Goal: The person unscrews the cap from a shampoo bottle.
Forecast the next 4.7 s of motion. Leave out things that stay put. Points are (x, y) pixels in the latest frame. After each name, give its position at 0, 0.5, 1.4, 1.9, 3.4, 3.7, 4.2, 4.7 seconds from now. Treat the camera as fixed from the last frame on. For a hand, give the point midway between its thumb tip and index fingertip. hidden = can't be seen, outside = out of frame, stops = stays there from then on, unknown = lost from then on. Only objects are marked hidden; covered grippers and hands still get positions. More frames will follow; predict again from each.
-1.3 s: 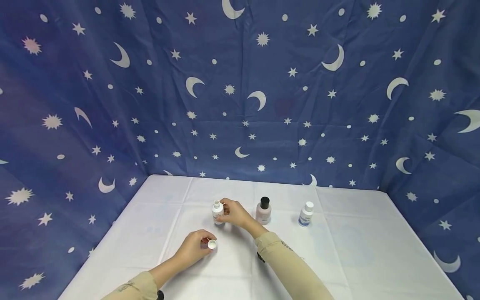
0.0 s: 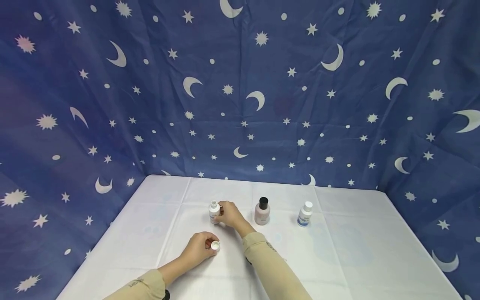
left hand: (217, 247) (214, 249) (211, 249) (210, 249) (207, 231) (208, 230) (214, 226) (225, 225)
right hand: (214, 214) (214, 215) (213, 216) (220, 213) (235, 229) (242, 233) (255, 240) (268, 239)

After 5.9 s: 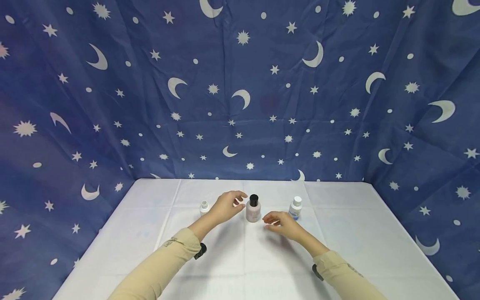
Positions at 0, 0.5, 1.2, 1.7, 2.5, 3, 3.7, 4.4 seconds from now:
black shampoo cap: (253, 200) (253, 200) (253, 198) (252, 198) (252, 199) (250, 199) (250, 198) (247, 212)
left hand: (245, 201) (251, 196) (256, 198) (256, 199) (256, 199) (253, 198) (252, 198) (249, 211)
right hand: (264, 223) (262, 218) (256, 210) (249, 208) (250, 211) (251, 210) (253, 209) (253, 221)

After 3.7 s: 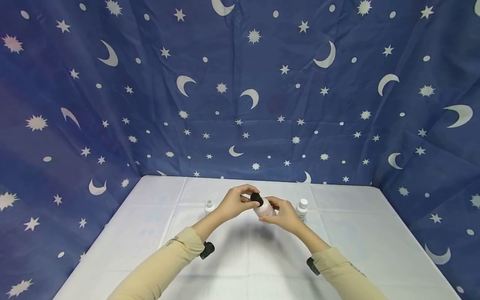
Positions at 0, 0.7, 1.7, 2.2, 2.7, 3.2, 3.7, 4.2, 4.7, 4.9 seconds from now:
pale pink shampoo bottle: (264, 209) (264, 220) (261, 227) (259, 223) (260, 225) (262, 228) stops
black shampoo cap: (257, 199) (254, 213) (249, 218) (247, 212) (247, 216) (250, 219) stops
left hand: (259, 199) (255, 212) (253, 221) (252, 213) (253, 215) (251, 214) (249, 223) (250, 219) (250, 218) (251, 213)
right hand: (259, 210) (259, 222) (255, 227) (255, 223) (255, 225) (257, 227) stops

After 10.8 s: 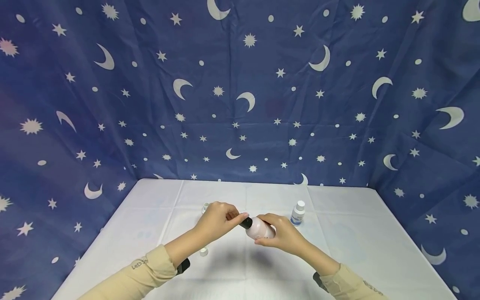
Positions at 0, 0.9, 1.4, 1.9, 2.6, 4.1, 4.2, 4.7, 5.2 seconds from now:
left hand: (243, 219) (243, 218) (244, 215) (242, 206) (244, 215) (245, 217) (245, 217) (247, 214) (249, 211)

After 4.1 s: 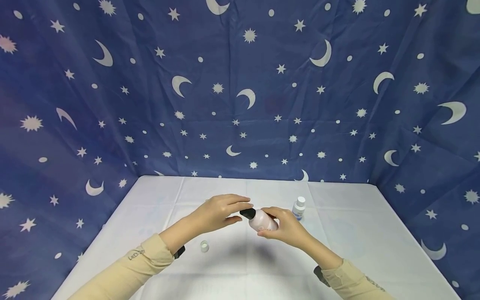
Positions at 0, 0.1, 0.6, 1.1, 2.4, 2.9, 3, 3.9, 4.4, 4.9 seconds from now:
black shampoo cap: (248, 213) (248, 213) (247, 211) (247, 210) (247, 211) (243, 211) (243, 211) (233, 209) (229, 207) (228, 207)
left hand: (245, 213) (245, 213) (247, 210) (249, 208) (248, 212) (246, 212) (245, 212) (234, 209) (231, 207) (230, 208)
right hand: (256, 224) (257, 224) (256, 224) (257, 223) (258, 222) (257, 223) (257, 223) (256, 221) (259, 217) (260, 214)

